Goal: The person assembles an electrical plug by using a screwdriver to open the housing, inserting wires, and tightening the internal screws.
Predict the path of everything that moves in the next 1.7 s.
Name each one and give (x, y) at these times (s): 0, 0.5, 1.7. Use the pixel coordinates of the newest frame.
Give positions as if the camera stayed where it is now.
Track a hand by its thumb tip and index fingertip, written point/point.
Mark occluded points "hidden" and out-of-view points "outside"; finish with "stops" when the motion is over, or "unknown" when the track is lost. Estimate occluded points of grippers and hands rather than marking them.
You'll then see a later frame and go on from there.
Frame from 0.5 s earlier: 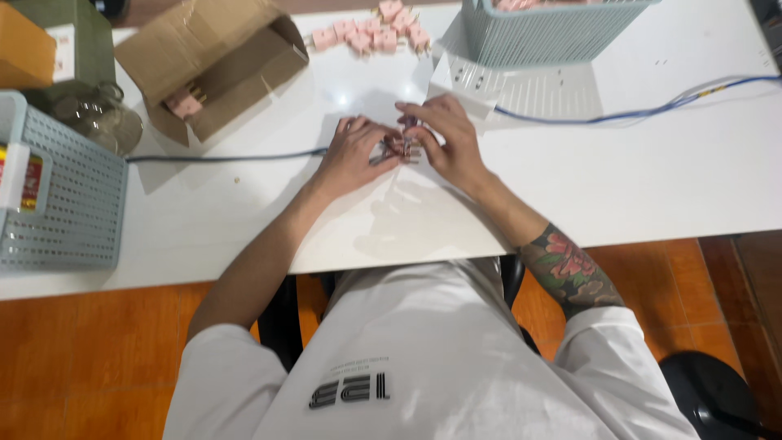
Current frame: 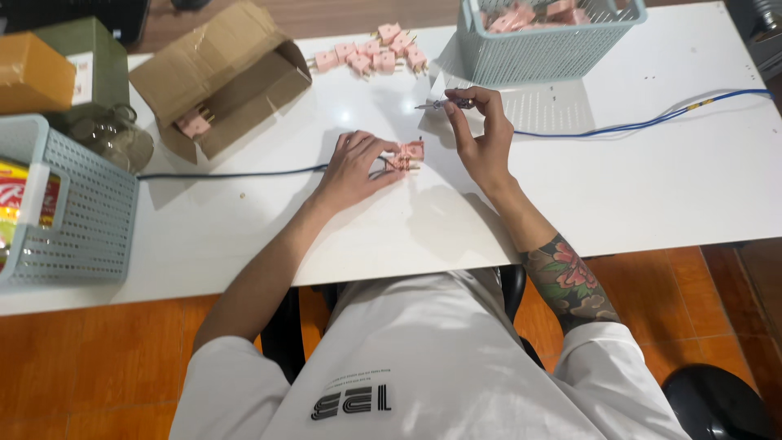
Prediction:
small screwdriver: (447, 104) (442, 115) (425, 126)
left hand: (401, 177)/(397, 151) (434, 187)/(422, 178) outside
right hand: (450, 105)/(461, 98) (442, 123)/(442, 113) (437, 137)/(429, 127)

